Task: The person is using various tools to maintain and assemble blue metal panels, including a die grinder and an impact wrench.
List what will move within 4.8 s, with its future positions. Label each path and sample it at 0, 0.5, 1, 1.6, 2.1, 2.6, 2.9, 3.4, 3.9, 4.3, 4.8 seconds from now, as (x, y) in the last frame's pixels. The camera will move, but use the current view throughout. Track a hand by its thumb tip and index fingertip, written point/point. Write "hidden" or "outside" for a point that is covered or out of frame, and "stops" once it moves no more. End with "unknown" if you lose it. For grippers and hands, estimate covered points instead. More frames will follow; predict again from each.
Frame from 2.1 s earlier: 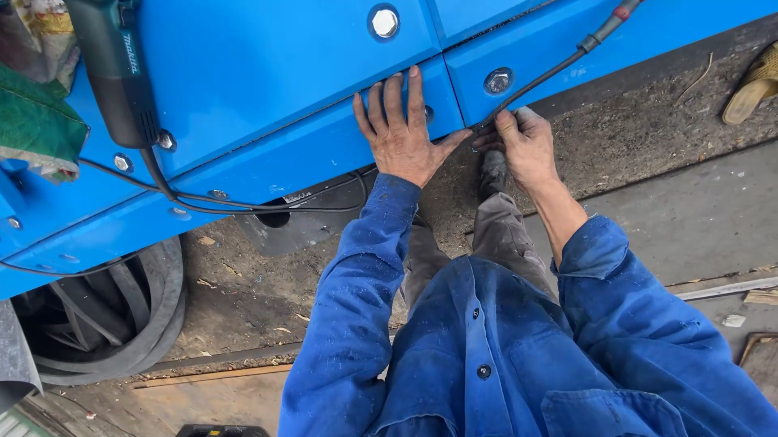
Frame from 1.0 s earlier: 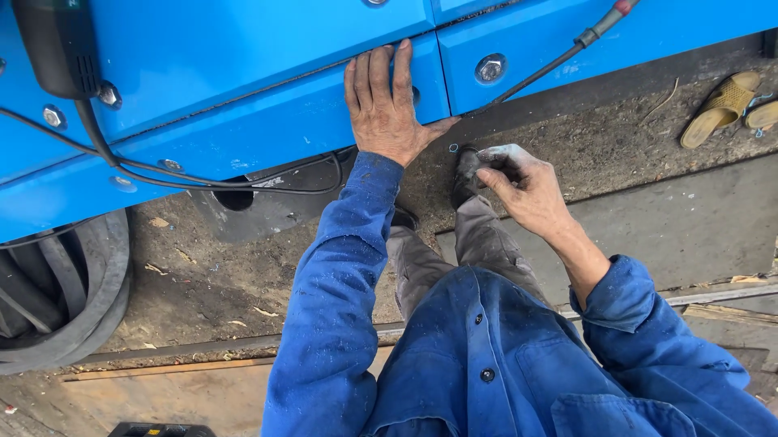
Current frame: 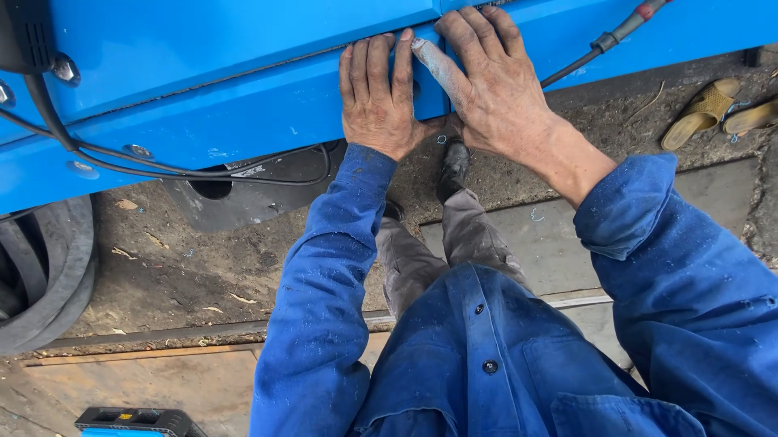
green and silver corded impact wrench: hidden outside (660, 54) (628, 181) (518, 205) (494, 195) (493, 196) (496, 198) (496, 192) stops
left hand: (453, 121)/(407, 44) (442, 114)/(402, 48) (448, 117)/(407, 47) (426, 63)/(421, 18) (423, 51)/(437, 24) (436, 51)/(448, 30) (442, 52)/(449, 30) (444, 55)/(450, 33) (446, 53)/(451, 29) (443, 52)/(445, 33) (439, 56)/(445, 34)
right hand: (456, 118)/(422, 49) outside unknown

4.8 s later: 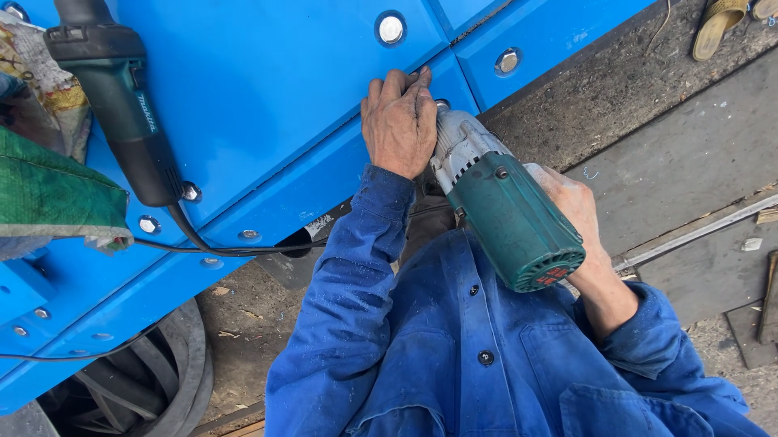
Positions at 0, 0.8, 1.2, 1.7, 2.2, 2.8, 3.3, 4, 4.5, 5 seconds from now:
green and silver corded impact wrench: (502, 199) (498, 198) (516, 193) (579, 233) (555, 221) (505, 219) (515, 227) (544, 208) (524, 216) (502, 212)
left hand: (427, 92)/(429, 72) (432, 97)/(433, 82) (424, 108)/(424, 87) (447, 142)/(370, 88) (446, 156)/(385, 110) (432, 157)/(386, 113) (432, 152)/(386, 113) (434, 151)/(387, 105) (436, 149)/(385, 105) (435, 148)/(380, 95)
right hand: (512, 202)/(513, 182) (512, 204)/(517, 185) (514, 234)/(523, 211) (533, 260)/(543, 229) (529, 254)/(534, 226) (518, 240)/(521, 217) (518, 253)/(523, 238) (523, 256)/(533, 225) (518, 251)/(521, 222) (497, 225)/(502, 205)

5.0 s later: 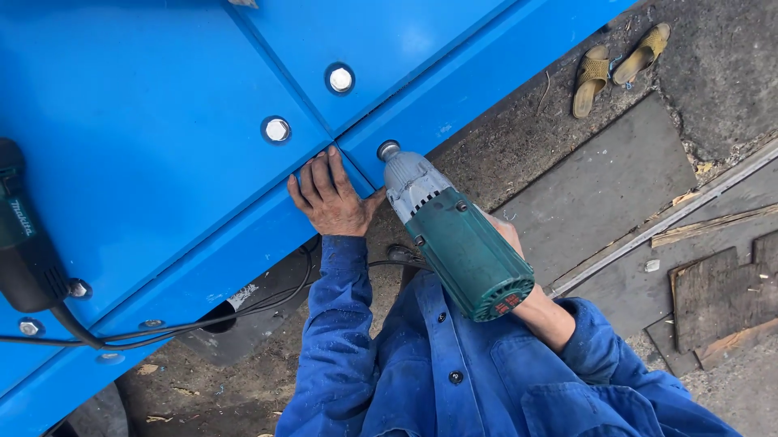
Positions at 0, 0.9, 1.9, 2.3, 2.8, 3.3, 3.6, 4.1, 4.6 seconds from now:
green and silver corded impact wrench: (456, 234) (463, 223) (517, 196) (485, 180) (514, 193) (579, 185) (637, 140) (666, 79) outside
left hand: (392, 185)/(333, 151) (389, 180)/(335, 145) (337, 96)/(321, 66) (345, 102)/(326, 71) (340, 93)/(317, 61) (338, 137)/(293, 108) (393, 105)/(346, 74) (473, 60)/(415, 10) (459, 104)/(406, 59)
right hand: (453, 247)/(455, 227) (440, 246)/(441, 219) (502, 221)/(485, 207) (482, 208)/(460, 201) (508, 223)/(488, 216) (548, 219)/(526, 208) (592, 174)/(580, 162) (604, 134)/(596, 116) (556, 56)/(536, 48)

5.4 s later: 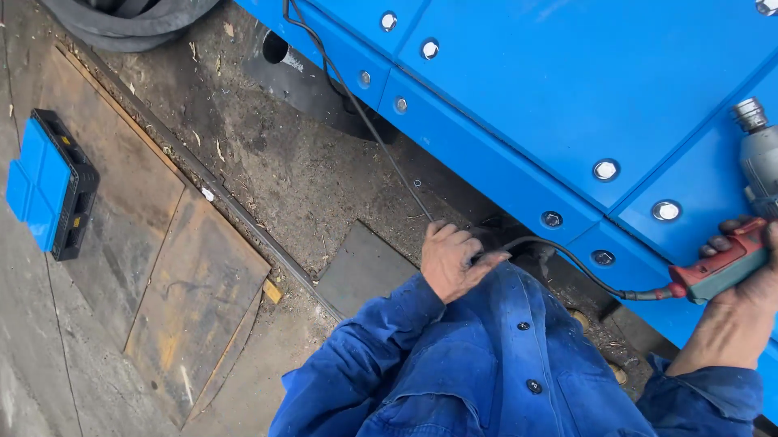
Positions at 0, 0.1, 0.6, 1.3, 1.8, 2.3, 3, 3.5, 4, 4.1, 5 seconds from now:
green and silver corded impact wrench: (760, 200) (758, 190) outside outside stops
silver hex bolt: (552, 220) (552, 220) (552, 220) (690, 276) (707, 264) (698, 268) (703, 264) (701, 264) (685, 262) (674, 259) (681, 258)
left hand: (504, 259)/(476, 257) (533, 269)/(503, 266) (498, 200)/(491, 195) (608, 149)/(605, 128) (626, 179)/(637, 150) (627, 175)/(639, 152) (622, 172)/(636, 147) (628, 172)/(641, 147) (625, 173)/(637, 148) stops
right hand: (769, 242)/(750, 236) outside outside/(768, 258) (676, 271)/(671, 286) (674, 259)/(689, 269) (673, 261)/(675, 270) (683, 262)/(698, 262) (689, 256)/(687, 266) (678, 258)/(684, 265) (663, 254)/(676, 265) (668, 255)/(683, 258)

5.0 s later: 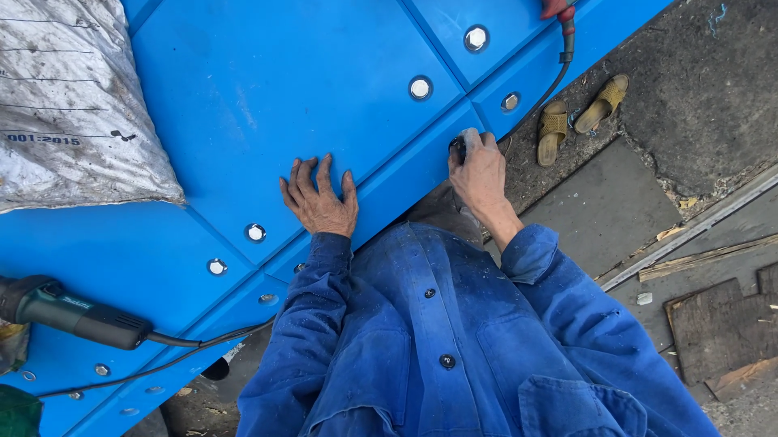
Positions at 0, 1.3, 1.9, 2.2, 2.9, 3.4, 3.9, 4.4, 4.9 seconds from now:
silver hex bolt: (458, 144) (461, 146) (463, 147) (461, 150) (460, 150) (479, 172) (481, 186) (399, 225) (359, 245)
small metal washer: hidden hidden hidden hidden hidden (441, 138) (410, 165) (375, 224) (343, 245)
left hand: (349, 172)/(329, 157) (350, 173)/(331, 157) (349, 173)/(329, 157) (349, 174)/(329, 158) (349, 174)/(330, 158) (449, 167)/(440, 138) (421, 180)/(412, 167) (372, 229)/(379, 220) (341, 246)/(344, 233)
right hand: (453, 150)/(462, 138) (455, 153)/(468, 138) (458, 152)/(473, 145) (460, 153)/(468, 150) (463, 158)/(477, 154) (491, 181)/(494, 173) (494, 191)/(496, 182) (410, 229)/(412, 219) (369, 251)/(375, 236)

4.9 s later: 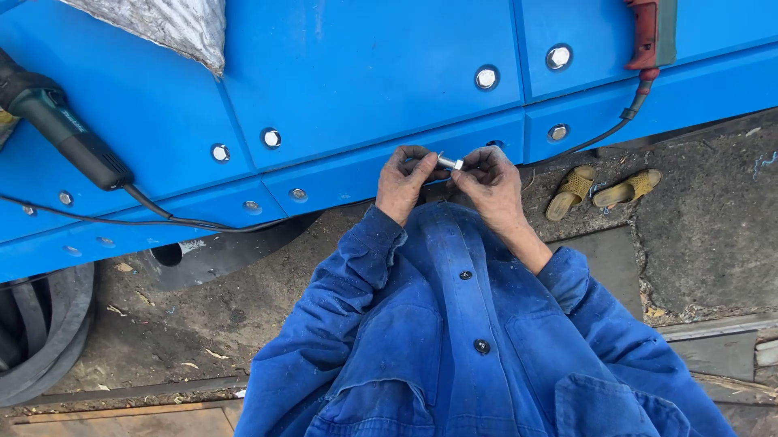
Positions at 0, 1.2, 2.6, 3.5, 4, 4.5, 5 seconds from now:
silver hex bolt: (450, 163) (440, 135) (423, 21) stops
small metal washer: (433, 158) (419, 125) (424, 24) stops
left hand: (431, 158)/(429, 154) (409, 128)/(410, 123) (474, 162)/(485, 96) (472, 141)/(482, 86) (471, 141)/(484, 83) (478, 143)/(490, 82) (477, 148)/(484, 82)
right hand: (457, 172)/(466, 162) (447, 148)/(458, 137) (500, 115)/(519, 122) (503, 113)/(524, 113) (501, 113)/(521, 113) (501, 115)/(512, 118) (500, 116)/(506, 120)

